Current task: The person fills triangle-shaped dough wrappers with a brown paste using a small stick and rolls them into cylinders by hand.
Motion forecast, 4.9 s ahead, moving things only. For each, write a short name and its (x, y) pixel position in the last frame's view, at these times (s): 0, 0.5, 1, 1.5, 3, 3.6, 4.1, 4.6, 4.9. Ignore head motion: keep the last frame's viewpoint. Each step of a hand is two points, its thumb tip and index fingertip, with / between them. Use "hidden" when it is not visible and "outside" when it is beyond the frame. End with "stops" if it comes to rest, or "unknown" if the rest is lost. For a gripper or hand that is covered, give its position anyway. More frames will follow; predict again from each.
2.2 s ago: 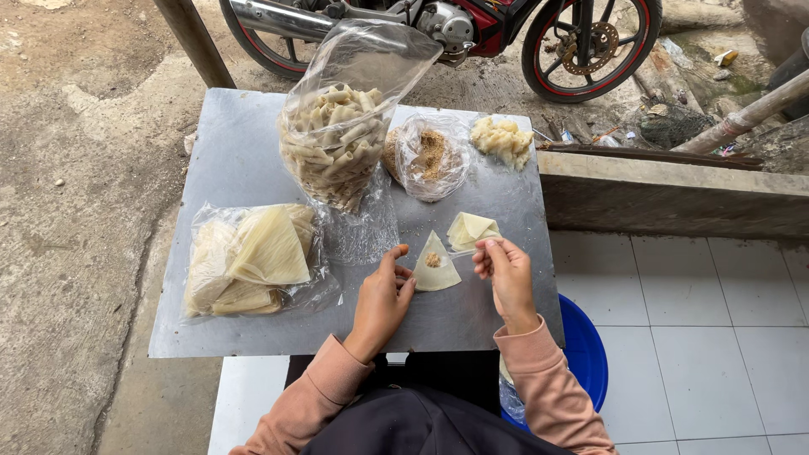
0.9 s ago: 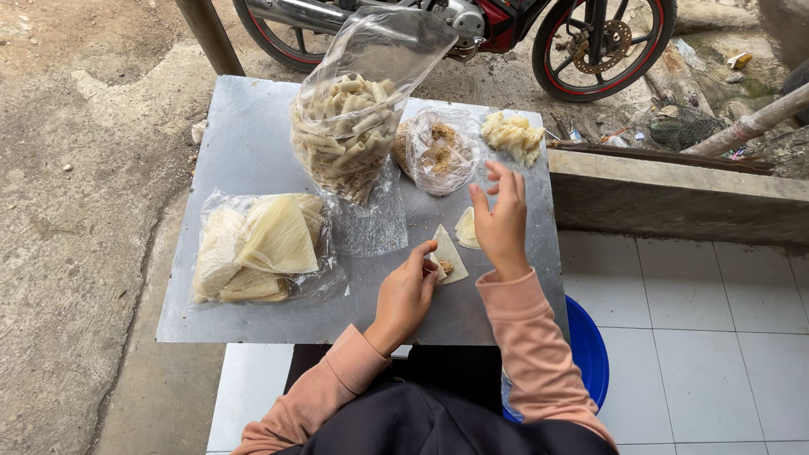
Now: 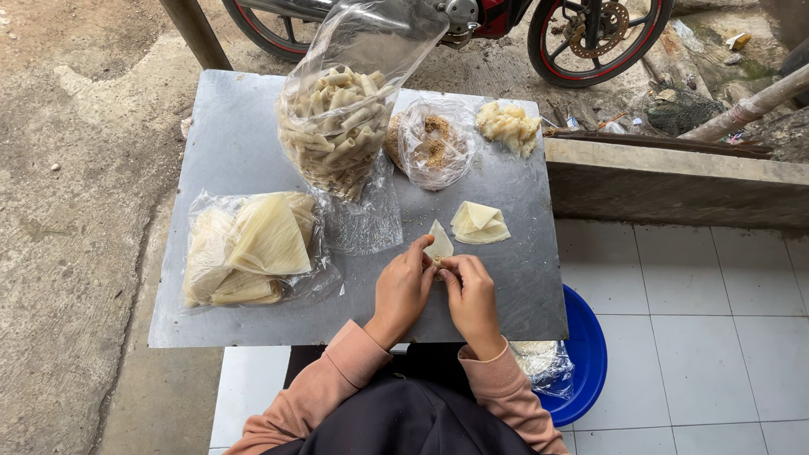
triangular dough wrapper: (439, 248) (439, 245) (434, 241) (439, 244) (434, 264) (435, 245) (443, 176) (355, 83) hidden
left hand: (432, 268)/(429, 238) (431, 272)/(442, 252) (436, 255)/(430, 230) (425, 262)/(437, 239) (431, 274)/(425, 255) (428, 217)/(422, 188) (442, 185)/(434, 151) (351, 75)/(341, 56) (401, 131)/(392, 98)
right hand: (444, 269)/(445, 261) (442, 281)/(443, 264) (440, 259)/(447, 254) (443, 264)/(444, 258) (439, 273)/(445, 268) (458, 204)/(466, 204) (513, 237)/(497, 211) (470, 243)/(472, 239) (480, 228)/(483, 226)

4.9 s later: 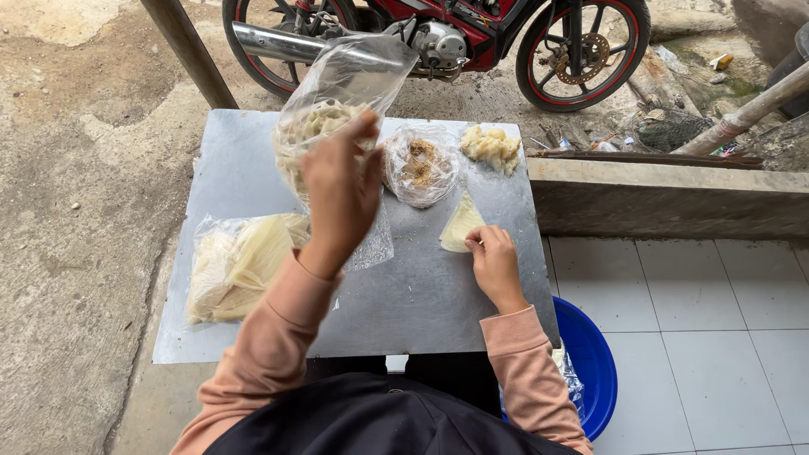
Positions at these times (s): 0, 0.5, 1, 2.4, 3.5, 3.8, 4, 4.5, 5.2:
small clear plastic spoon-like stick: hidden hidden (432, 160) (467, 180) (455, 269) (465, 272) (475, 255) (449, 170) (449, 170)
triangular dough wrapper: (461, 227) (428, 255) (425, 258) (427, 261) stops
left hand: (381, 149)/(370, 121) (414, 260)/(406, 246) (404, 270)/(390, 240) (406, 273)/(395, 241) (411, 272)/(398, 241) (411, 268)/(400, 241) (410, 268)/(398, 238) (418, 265)/(407, 235) (422, 271)/(420, 241)
right hand: (467, 239)/(470, 238) (430, 273)/(432, 270) (436, 160)/(437, 157) (478, 187)/(477, 178) (482, 275)/(475, 269) (491, 277)/(485, 272) (500, 262)/(497, 254) (447, 186)/(467, 169) (451, 278)/(455, 274)

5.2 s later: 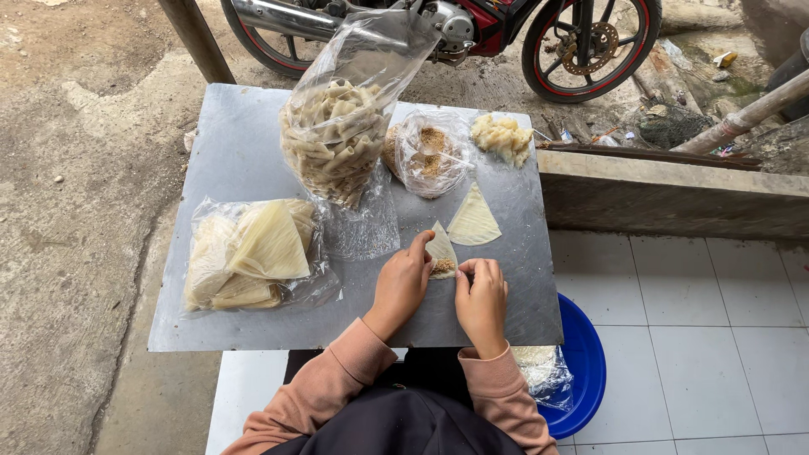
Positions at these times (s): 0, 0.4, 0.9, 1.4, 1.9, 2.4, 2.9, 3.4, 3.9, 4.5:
triangular dough wrapper: (441, 255) (439, 245) (438, 245) (433, 237) (441, 238) (440, 236) (439, 239) (438, 237) (437, 240) (436, 246)
left hand: (430, 265)/(429, 234) (432, 266)/(432, 233) (428, 272)/(436, 248) (430, 250)/(431, 223) (435, 256)/(441, 236) (434, 248)/(436, 229) (434, 247)/(426, 226) (434, 247)/(436, 230) (429, 242)/(433, 225) (434, 237)/(418, 203)
right hand: (459, 272)/(464, 268) (440, 265)/(440, 258) (435, 282)/(436, 262) (435, 259)/(442, 252) (443, 258)/(441, 255) (443, 250)/(447, 244) (443, 248)/(449, 249) (441, 250)/(445, 246) (441, 251)/(445, 242) (438, 232)/(450, 232)

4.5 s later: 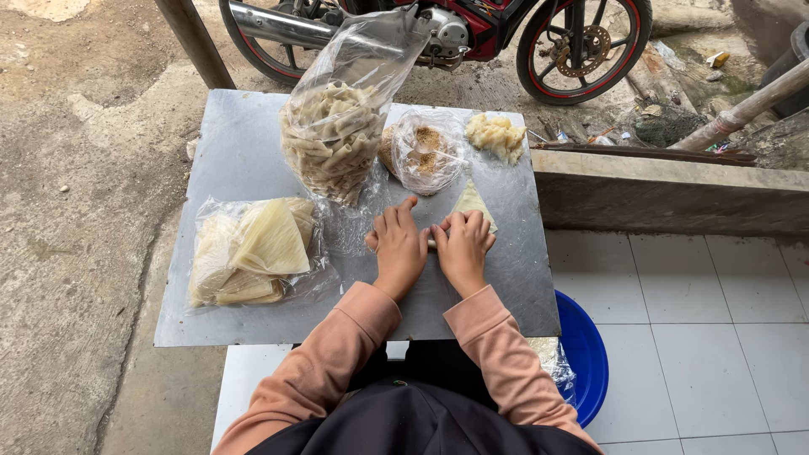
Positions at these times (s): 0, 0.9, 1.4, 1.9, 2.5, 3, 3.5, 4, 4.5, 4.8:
small clear plastic spoon-like stick: hidden hidden hidden hidden (447, 150) (432, 159) (460, 161) (462, 246) (456, 260) (470, 229)
triangular dough wrapper: (431, 243) (390, 85) hidden hidden hidden hidden hidden hidden hidden hidden
triangular dough wrapper: (471, 205) (466, 207) (445, 233) (436, 250) stops
left hand: (428, 233)/(412, 200) (381, 102)/(378, 76) (408, 209)/(406, 186) (417, 264)/(413, 238) (410, 261)/(405, 236) (414, 265)/(404, 235) (411, 261)/(404, 232) stops
right hand: (433, 229)/(445, 229) (442, 230)/(448, 230) (424, 260)/(427, 258) (467, 206)/(471, 200) (440, 150)/(443, 144) (443, 160)/(439, 157) (476, 162)/(470, 159) (488, 247)/(480, 242) (480, 267)/(474, 262) (498, 232)/(492, 226)

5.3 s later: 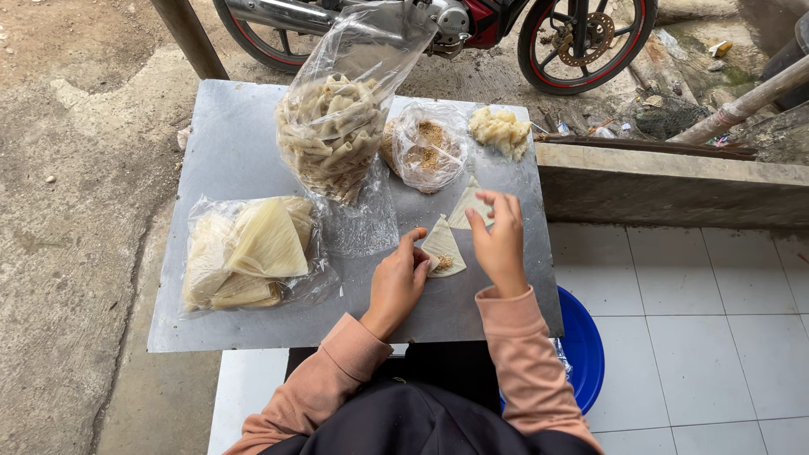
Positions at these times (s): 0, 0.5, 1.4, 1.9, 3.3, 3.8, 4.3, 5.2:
triangular dough wrapper: (441, 252) (444, 250) (443, 243) (443, 242) stops
left hand: (428, 262)/(422, 231) (433, 262)/(430, 230) (435, 262)/(432, 229) (436, 262)/(433, 228) (440, 252)/(435, 239) (437, 253)/(442, 238) (439, 241)/(439, 222) (439, 243)/(439, 230)
right hand: (469, 209)/(477, 193) (461, 264)/(467, 263) (445, 268)/(445, 257) (449, 269)/(444, 256) (446, 253)/(450, 253) (448, 260)/(452, 251) (447, 242)/(452, 238) (446, 247)/(450, 241)

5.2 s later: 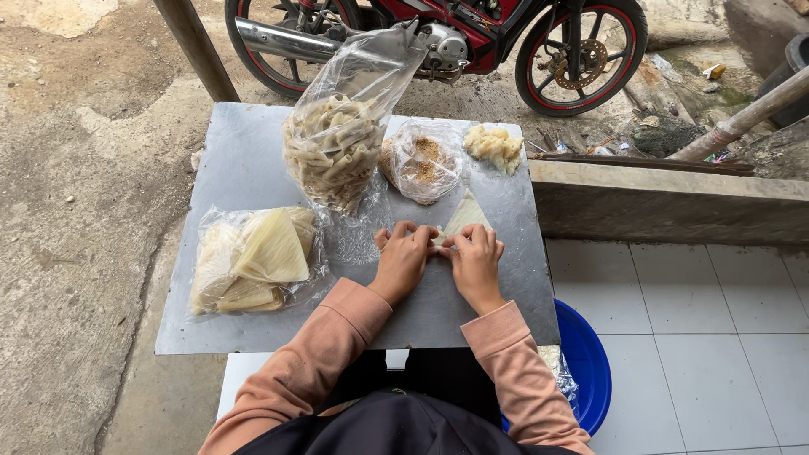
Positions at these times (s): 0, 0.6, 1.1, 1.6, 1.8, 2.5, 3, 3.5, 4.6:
small clear plastic spoon-like stick: hidden hidden hidden hidden hidden hidden (444, 158) (443, 161) (460, 252)
triangular dough wrapper: (439, 241) (437, 248) (440, 244) (445, 234) (437, 174) hidden hidden hidden hidden
triangular dough wrapper: (468, 214) (468, 214) (468, 214) (468, 214) (466, 209) (438, 239) (443, 246) (442, 249) (440, 252)
left hand: (434, 248)/(434, 235) (430, 259)/(435, 241) (434, 232)/(419, 196) (445, 233)/(447, 205) (432, 177)/(424, 142) (406, 176)/(401, 149) (426, 264)/(432, 240) (414, 266)/(424, 235) (419, 261)/(407, 231)
right hand: (441, 252)/(445, 246) (443, 258)/(446, 253) (441, 229)/(457, 228) (454, 232)/(459, 226) (450, 233)/(456, 229) (429, 254)/(433, 250) (445, 161)/(448, 157) (451, 164)/(451, 164) (489, 247)/(479, 246)

